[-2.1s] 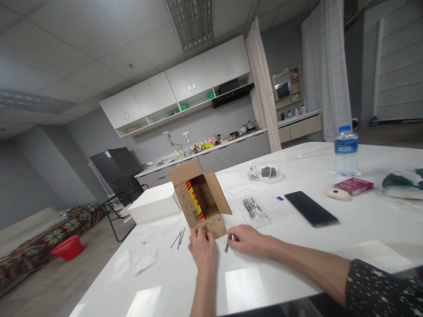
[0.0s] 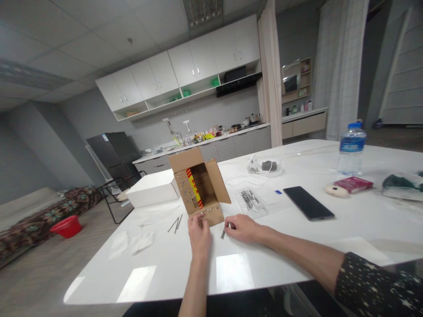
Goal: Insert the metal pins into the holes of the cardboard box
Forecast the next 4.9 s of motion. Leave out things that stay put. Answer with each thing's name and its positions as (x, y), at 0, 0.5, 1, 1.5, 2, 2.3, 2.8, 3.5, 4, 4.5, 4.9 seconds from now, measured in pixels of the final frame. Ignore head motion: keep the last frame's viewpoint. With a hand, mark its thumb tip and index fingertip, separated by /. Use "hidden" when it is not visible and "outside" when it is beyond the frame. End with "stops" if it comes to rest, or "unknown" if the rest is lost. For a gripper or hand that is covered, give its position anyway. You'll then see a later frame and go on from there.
left hand: (203, 221)/(205, 217) (201, 220)/(202, 216) (200, 220)/(203, 216) (202, 220)/(205, 218) (208, 222)/(210, 221) (211, 224)/(214, 224) (212, 226)/(215, 226) (212, 227)/(217, 226) stops

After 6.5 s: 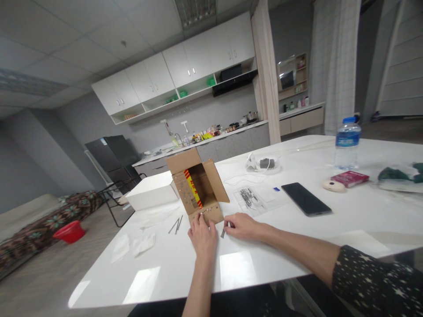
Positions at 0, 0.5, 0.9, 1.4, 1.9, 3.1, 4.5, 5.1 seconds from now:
left hand: (208, 222)/(203, 215) (208, 222)/(202, 214) (208, 222)/(203, 213) (208, 222)/(203, 214) (208, 222)/(203, 214) (210, 223)/(209, 217) (216, 227)/(217, 226) (214, 227)/(215, 224)

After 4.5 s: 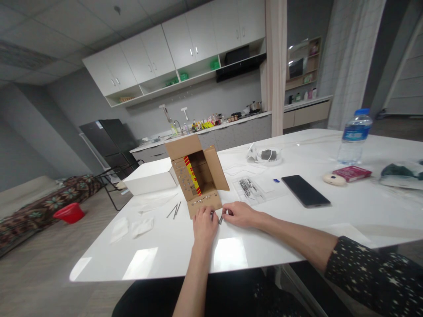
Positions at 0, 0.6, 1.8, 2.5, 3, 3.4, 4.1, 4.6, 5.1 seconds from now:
left hand: (213, 214)/(215, 213) (211, 214)/(213, 212) (205, 209)/(202, 200) (195, 206)/(196, 201) (195, 205)/(197, 199) (195, 205)/(196, 197) (193, 204)/(195, 201) (197, 206)/(199, 202) (202, 209)/(205, 206)

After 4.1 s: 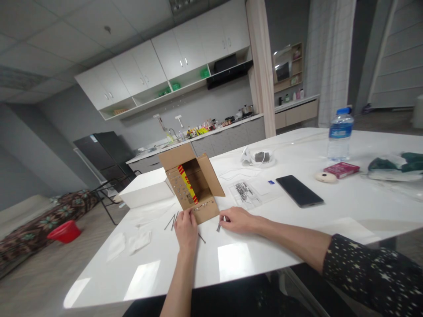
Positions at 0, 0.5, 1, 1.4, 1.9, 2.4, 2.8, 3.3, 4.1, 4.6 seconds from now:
metal pin: (202, 238) (202, 238) (202, 238) (204, 232) (207, 225) (207, 227) (203, 230) (211, 225) (214, 224) (212, 220)
left hand: (191, 214)/(192, 210) (194, 215)/(196, 211) (199, 218)/(202, 215) (204, 221)/(207, 220) (210, 224)/(212, 226) (211, 224)/(212, 228) (208, 226)/(210, 230) (209, 226)/(211, 225) (216, 231)/(215, 229) (214, 228)/(213, 225)

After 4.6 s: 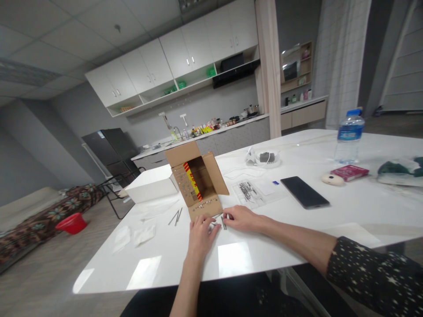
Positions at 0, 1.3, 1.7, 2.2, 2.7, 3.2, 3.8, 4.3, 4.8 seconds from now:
left hand: (217, 225)/(216, 222) (214, 225)/(216, 227) (214, 224)/(216, 226) (213, 222)/(214, 223) (210, 218)/(212, 218) (206, 208)/(207, 204) (205, 211)/(207, 207) stops

